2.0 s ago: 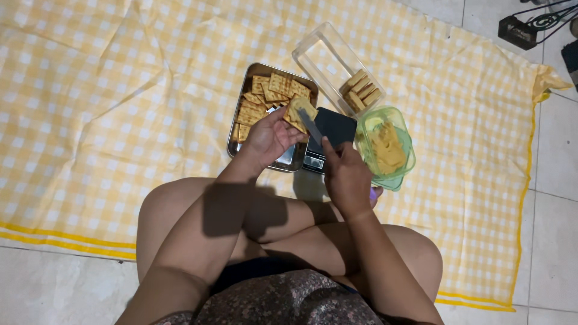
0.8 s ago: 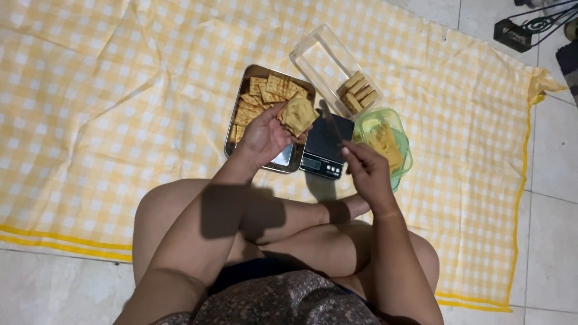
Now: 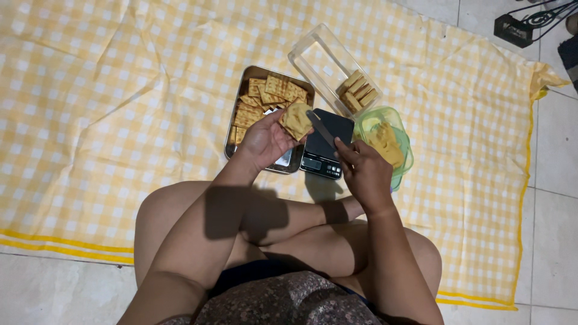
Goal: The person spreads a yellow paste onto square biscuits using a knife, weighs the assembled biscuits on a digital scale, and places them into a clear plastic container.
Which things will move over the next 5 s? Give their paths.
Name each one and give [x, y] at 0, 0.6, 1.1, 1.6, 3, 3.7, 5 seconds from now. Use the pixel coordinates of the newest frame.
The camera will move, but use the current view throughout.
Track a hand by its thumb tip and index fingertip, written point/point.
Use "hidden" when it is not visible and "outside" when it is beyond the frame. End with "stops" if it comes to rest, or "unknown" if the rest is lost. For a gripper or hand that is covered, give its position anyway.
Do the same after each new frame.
knife with purple handle: [335, 146] [353, 145] [378, 156] [391, 149] stops
square biscuit with yellow paste: [297, 121] [291, 112] [269, 95] [257, 92] [291, 122] [291, 124] [314, 125]
square toasted biscuit: hidden hidden [273, 140] [264, 140] [311, 126] [311, 127] [314, 134]
left hand: [284, 109]/[299, 110] [272, 102]/[289, 103] [248, 91]/[264, 90] [234, 89]/[246, 86] [278, 109]/[284, 111] [282, 108]/[290, 118] [313, 144]/[309, 125]
right hand: [338, 156]/[334, 142] [358, 154]/[355, 144] [379, 164]/[380, 163] [263, 157]/[272, 140] [330, 137]/[329, 134] [322, 134]/[326, 131] [314, 144]/[320, 124]

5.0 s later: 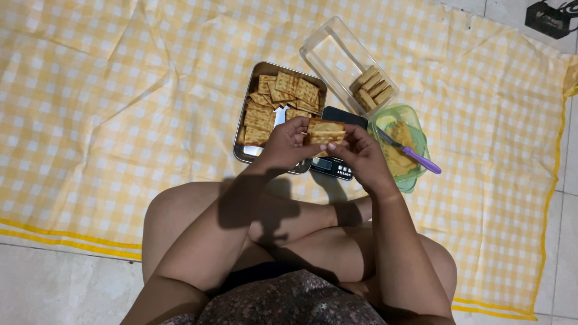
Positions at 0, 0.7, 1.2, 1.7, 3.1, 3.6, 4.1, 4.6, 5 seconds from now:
square biscuit with yellow paste: [326, 127] [325, 126] [325, 125] [325, 124] [324, 125] [319, 142] [315, 157] hidden hidden
square toasted biscuit: [325, 139] [324, 136] [323, 135] [323, 135] [322, 135] [320, 134] [315, 143] [312, 137] [291, 117]
left hand: [324, 147]/[321, 127] [324, 145]/[320, 128] [322, 143]/[319, 127] [322, 142]/[320, 127] [321, 142]/[319, 128] [320, 137]/[315, 127] [311, 140]/[305, 144] [316, 132]/[309, 129] [291, 110]/[283, 109]
right hand: [325, 148]/[332, 126] [325, 142]/[330, 125] [325, 142]/[330, 126] [324, 140]/[330, 126] [325, 141]/[330, 129] [336, 135]/[331, 124] [323, 145]/[321, 141] [308, 145]/[321, 125] [308, 162]/[307, 141]

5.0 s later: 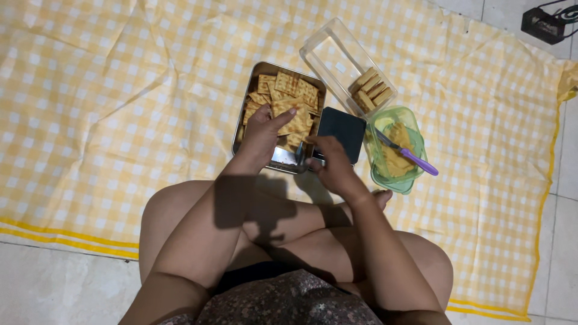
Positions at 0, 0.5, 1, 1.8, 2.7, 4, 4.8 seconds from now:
square biscuit with yellow paste: hidden hidden hidden [299, 121] [311, 130] [312, 135] [311, 136]
square toasted biscuit: [291, 116] [299, 124] [297, 124] [291, 119] [304, 127] stops
left hand: [292, 110]/[283, 109] [304, 113]/[303, 118] [303, 113]/[304, 118] [296, 105]/[297, 111] [308, 120]/[311, 125] stops
right hand: [307, 162]/[307, 141] [322, 147]/[320, 112] [315, 157]/[311, 116] [304, 166]/[297, 130] [320, 150]/[324, 111] [341, 145]/[321, 121] [335, 146]/[315, 123]

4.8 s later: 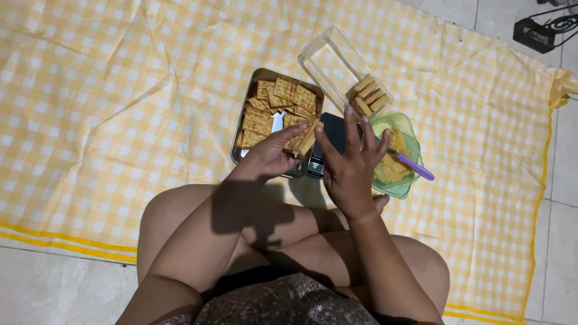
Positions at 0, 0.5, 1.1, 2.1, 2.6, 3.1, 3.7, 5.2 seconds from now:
square biscuit with yellow paste: [309, 140] [310, 141] [310, 141] [308, 132] [308, 149] [307, 158] [317, 148] hidden
square toasted biscuit: [302, 136] [302, 138] [302, 137] [299, 130] [304, 145] [305, 153] [312, 140] [298, 128]
left hand: [307, 127]/[310, 131] [306, 129]/[310, 132] [305, 129]/[308, 130] [301, 123]/[303, 124] [311, 137]/[314, 143] [310, 147]/[313, 153] [307, 137]/[311, 137] [299, 120]/[299, 122]
right hand: [332, 150]/[312, 127] [330, 149]/[322, 121] [344, 144]/[326, 126] [329, 156]/[312, 140] [314, 160]/[336, 113] [315, 164]/[340, 111] [314, 154]/[347, 106] [309, 161]/[302, 138]

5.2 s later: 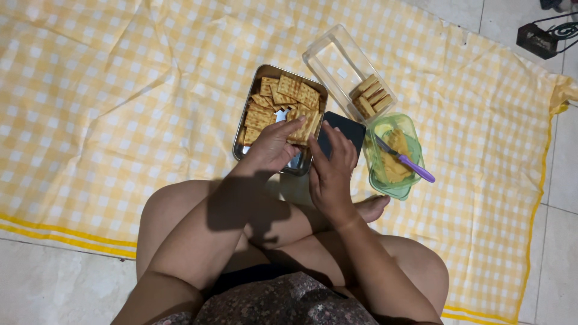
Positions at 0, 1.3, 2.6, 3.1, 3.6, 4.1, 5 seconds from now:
knife with purple handle: [403, 159] [403, 159] [401, 154] [405, 155] [413, 162] [405, 161] [414, 167]
right hand: [314, 159]/[308, 136] [337, 146]/[325, 126] [399, 147]/[404, 135] [406, 157]/[408, 159] [416, 166]/[416, 163] [405, 162]/[405, 161] [418, 167]/[412, 164]

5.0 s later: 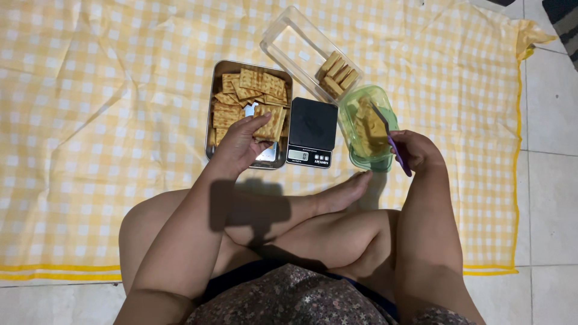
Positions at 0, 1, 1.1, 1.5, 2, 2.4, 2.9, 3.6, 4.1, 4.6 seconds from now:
knife with purple handle: [390, 138] [378, 137] [380, 137] [383, 146] [401, 130] [400, 140] [387, 142] [404, 144] [399, 136] [378, 135]
right hand: [393, 137]/[388, 136] [378, 136]/[373, 138] [381, 135]/[377, 138] [384, 152]/[384, 147] [406, 137]/[405, 131] [401, 145]/[402, 139] [390, 144]/[389, 148] [407, 145]/[406, 146] [397, 140]/[399, 137] [375, 139]/[377, 138]

